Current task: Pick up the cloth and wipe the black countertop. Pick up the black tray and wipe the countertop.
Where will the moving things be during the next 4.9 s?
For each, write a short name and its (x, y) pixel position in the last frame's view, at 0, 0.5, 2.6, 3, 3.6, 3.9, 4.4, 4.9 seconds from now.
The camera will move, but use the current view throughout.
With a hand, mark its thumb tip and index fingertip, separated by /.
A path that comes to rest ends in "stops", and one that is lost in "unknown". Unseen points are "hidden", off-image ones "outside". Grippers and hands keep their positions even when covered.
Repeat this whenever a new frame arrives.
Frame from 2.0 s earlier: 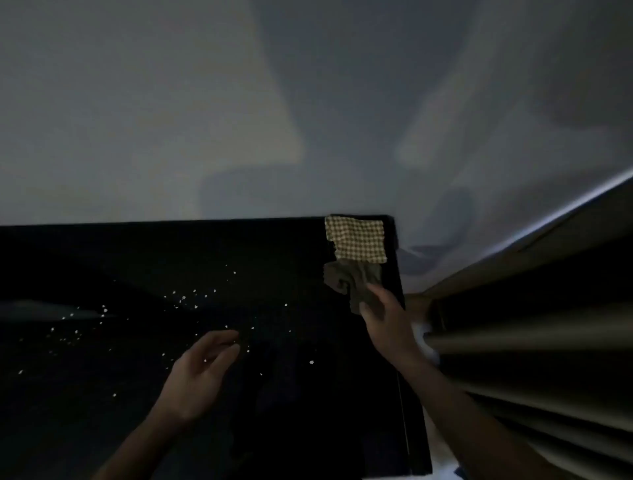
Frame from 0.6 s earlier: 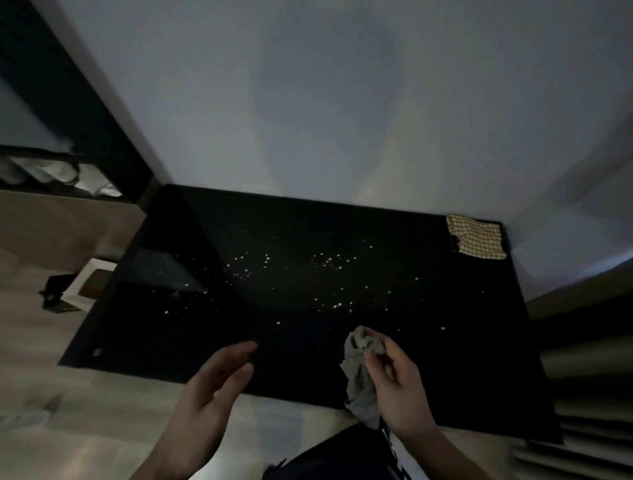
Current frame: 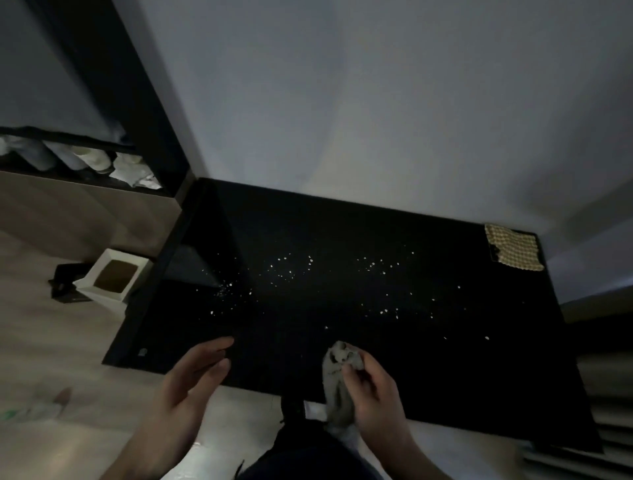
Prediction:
grey cloth: (339, 382) (254, 330) hidden hidden (179, 268) (195, 267) (157, 304) (170, 293)
black square tray (lined bin): hidden (90, 266) hidden hidden (99, 314) (93, 324) (74, 351) (59, 403)
left hand: (227, 365)/(236, 342) (138, 305)/(153, 291) unknown
right hand: (343, 368)/(336, 348) (265, 311)/(256, 301) unknown

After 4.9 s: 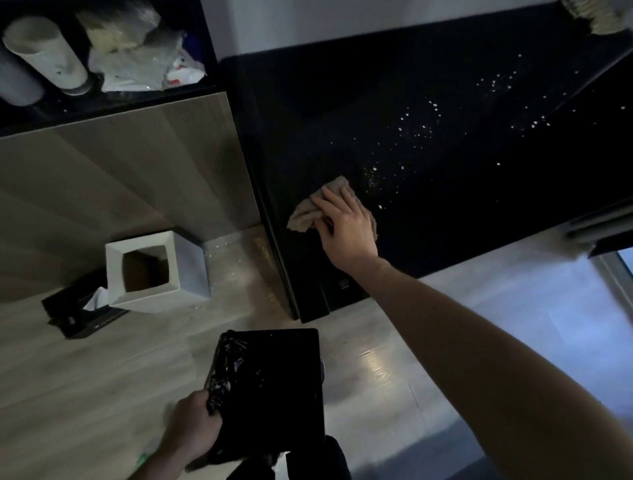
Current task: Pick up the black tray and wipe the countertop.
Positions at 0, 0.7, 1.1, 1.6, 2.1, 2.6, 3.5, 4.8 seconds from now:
grey cloth: (324, 206) (351, 204) (357, 236) (386, 291) (382, 219) (412, 274) (395, 246) (350, 146)
black square tray (lined bin): (267, 392) (347, 376) (379, 355) (383, 338) (384, 330) (395, 330) (405, 320) (405, 316)
left hand: (217, 407)/(212, 412) (301, 393)/(300, 392) (339, 382)/(339, 386) (345, 367)/(345, 372) (344, 357)/(344, 363) (357, 357)/(359, 364) (375, 354)/(374, 359) (371, 345)/(373, 349)
right hand: (318, 219)/(314, 196) (360, 213)/(349, 195) (360, 252)/(341, 238) (406, 286)/(374, 282) (394, 233)/(374, 220) (432, 271)/(403, 260) (401, 255)/(379, 240) (347, 154)/(332, 139)

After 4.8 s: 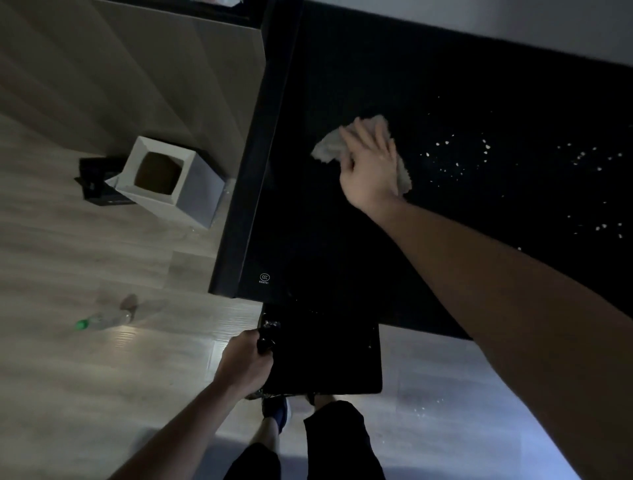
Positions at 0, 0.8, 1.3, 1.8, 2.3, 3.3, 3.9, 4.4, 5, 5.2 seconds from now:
grey cloth: (358, 146) (367, 232) (361, 283) (398, 265) (466, 151) (444, 174) (406, 198) (367, 331) (465, 124) (460, 93)
black square tray (lined bin): (320, 344) (310, 361) (316, 359) (326, 360) (354, 353) (367, 361) (372, 360) (364, 366) (365, 358) (363, 354)
left hand: (267, 350)/(270, 355) (254, 369)/(252, 379) (262, 365)/(259, 374) (274, 362)/(270, 372) (301, 358)/(304, 362) (318, 364)/(322, 368) (319, 362)/(321, 371) (312, 367)/(312, 376) (313, 352)/(314, 364) (309, 346)/(312, 355)
right hand: (348, 153)/(343, 130) (385, 244)/(369, 215) (371, 302)/(356, 271) (410, 277)/(398, 251) (465, 161)/(461, 141) (456, 184)/(450, 158) (409, 215)/(400, 189) (382, 333)/(363, 311) (477, 131)/(478, 110) (473, 96)/(476, 77)

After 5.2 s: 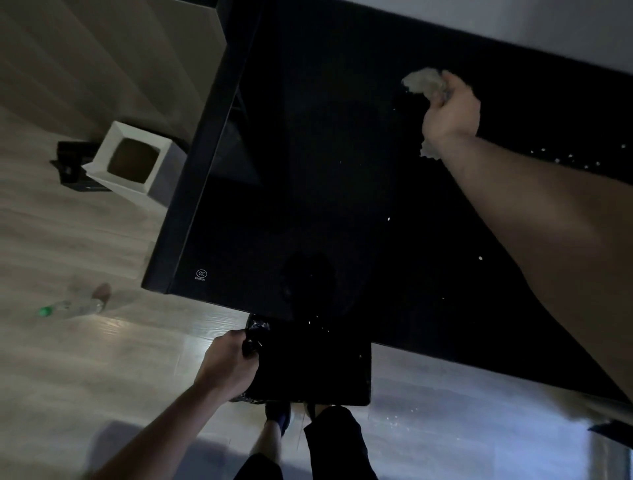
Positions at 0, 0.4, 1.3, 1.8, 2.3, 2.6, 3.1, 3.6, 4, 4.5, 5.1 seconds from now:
grey cloth: (428, 87) (369, 140) (354, 242) (294, 362) (465, 270) (492, 247) (378, 391) (505, 208) (490, 155) (386, 342) (385, 189)
black square tray (lined bin): (310, 361) (309, 356) (305, 375) (296, 375) (322, 386) (341, 390) (372, 394) (391, 393) (389, 391) (393, 388) (374, 384)
left hand: (253, 350)/(254, 360) (253, 350)/(255, 354) (243, 380)/(240, 390) (234, 381)/(232, 391) (264, 381)/(256, 392) (280, 386)/(275, 399) (309, 401)/(313, 412) (338, 400)/(336, 407) (336, 390)/(338, 399) (338, 384)/(335, 398) (316, 383)/(318, 394)
right hand: (440, 91)/(446, 71) (372, 154)/(365, 130) (365, 253)/(356, 222) (315, 373)/(288, 347) (480, 290)/(478, 257) (490, 264)/(494, 234) (399, 401)/(374, 372) (519, 222)/(510, 190) (493, 167)/(510, 140) (401, 347)/(387, 312) (388, 204)/(390, 170)

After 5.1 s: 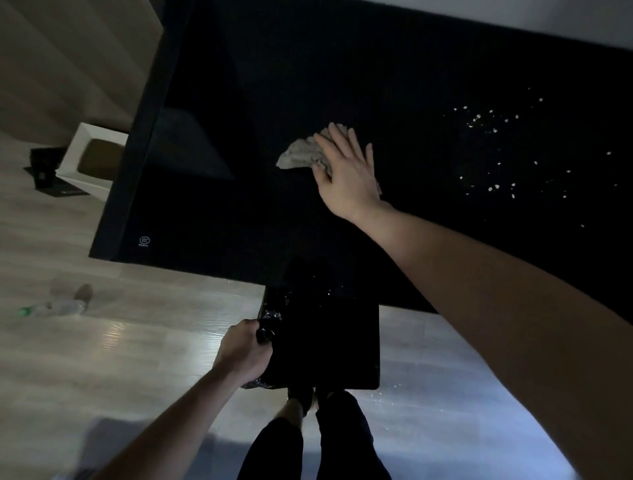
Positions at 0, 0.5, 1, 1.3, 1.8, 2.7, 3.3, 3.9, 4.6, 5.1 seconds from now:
grey cloth: (315, 151) (337, 344) (432, 163) (384, 203) (441, 148) (373, 199) (414, 206) (419, 329) (487, 200) (466, 332)
black square tray (lined bin): (321, 337) (326, 340) (353, 347) (363, 343) (374, 340) (381, 341) (384, 348) (393, 349) (415, 352) (429, 352)
left hand: (266, 340)/(267, 349) (271, 342)/(269, 353) (299, 343)/(294, 352) (312, 342)/(310, 352) (322, 339)/(322, 347) (331, 338)/(332, 346) (330, 347)/(327, 357) (341, 345)/(342, 354) (365, 350)/(364, 360) (378, 356)/(383, 363)
right hand: (317, 165)/(318, 134) (357, 335)/(331, 309) (444, 173)/(446, 140) (390, 217)/(386, 183) (456, 160)/(454, 129) (378, 214)/(366, 183) (430, 214)/(425, 184) (437, 328)/(415, 302) (496, 214)/(493, 185) (480, 329)/(465, 298)

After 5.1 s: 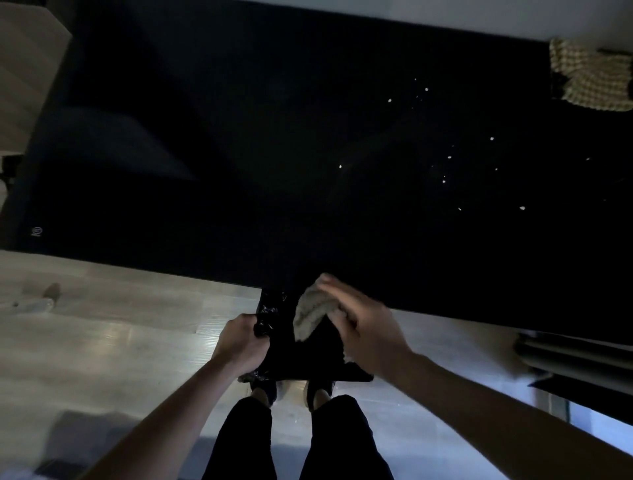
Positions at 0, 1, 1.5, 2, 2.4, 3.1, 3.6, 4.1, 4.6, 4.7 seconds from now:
grey cloth: (316, 309) (303, 302) (399, 203) (364, 331) (461, 143) (361, 275) (403, 171) (423, 63) (364, 126) (357, 151)
black square tray (lined bin): (315, 334) (312, 342) (326, 341) (361, 338) (371, 340) (366, 341) (352, 339) stops
left hand: (263, 337)/(266, 344) (263, 338)/(260, 348) (276, 331)/(272, 342) (308, 334)/(311, 341) (320, 341)/(322, 349) (315, 337)/(317, 345) (299, 328)/(302, 338) (297, 320)/(305, 317) (301, 323)/(307, 320) (305, 325)/(308, 326)
right hand: (333, 306)/(317, 277) (319, 307)/(304, 282) (406, 211)/(407, 188) (381, 323)/(359, 299) (473, 149)/(474, 125) (374, 281)/(361, 254) (408, 178)/(413, 154) (434, 69)/(441, 51) (368, 133)/(368, 112) (362, 161)/(360, 135)

